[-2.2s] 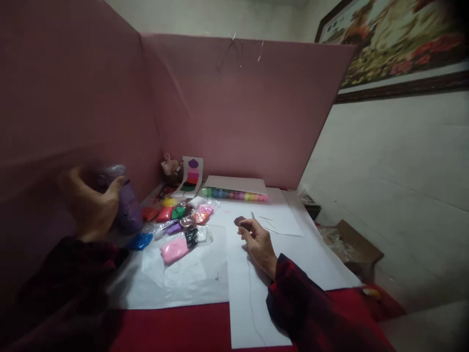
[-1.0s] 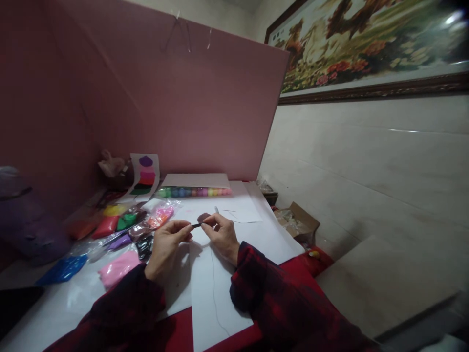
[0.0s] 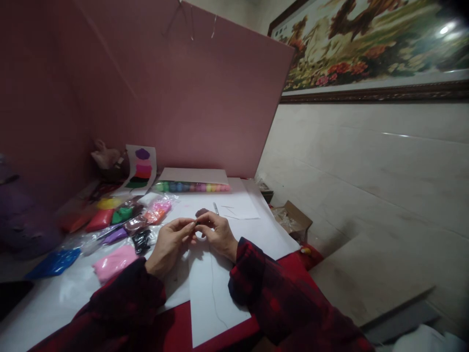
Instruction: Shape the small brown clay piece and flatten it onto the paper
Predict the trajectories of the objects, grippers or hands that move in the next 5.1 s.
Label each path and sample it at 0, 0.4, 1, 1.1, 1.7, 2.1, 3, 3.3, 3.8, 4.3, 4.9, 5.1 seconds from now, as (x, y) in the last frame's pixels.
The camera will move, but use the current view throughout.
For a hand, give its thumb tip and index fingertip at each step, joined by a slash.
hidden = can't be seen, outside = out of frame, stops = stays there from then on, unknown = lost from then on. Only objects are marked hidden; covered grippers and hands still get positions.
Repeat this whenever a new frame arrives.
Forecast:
right hand: (195, 227)/(196, 225) (200, 218)/(203, 220) (195, 225)/(194, 222) stops

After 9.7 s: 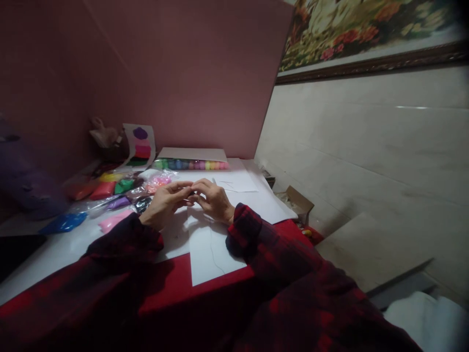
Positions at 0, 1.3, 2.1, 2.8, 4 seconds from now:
small dark brown clay piece: (193, 193) (207, 187) (210, 185) (202, 197) (201, 200)
left hand: (193, 189)/(194, 185) (206, 217)/(208, 223) (186, 209)/(197, 209) (192, 216)/(203, 215) (193, 214)/(202, 217)
right hand: (189, 196)/(187, 194) (207, 190)/(203, 188) (208, 187)/(206, 186) (203, 198)/(201, 197) (210, 202)/(199, 201)

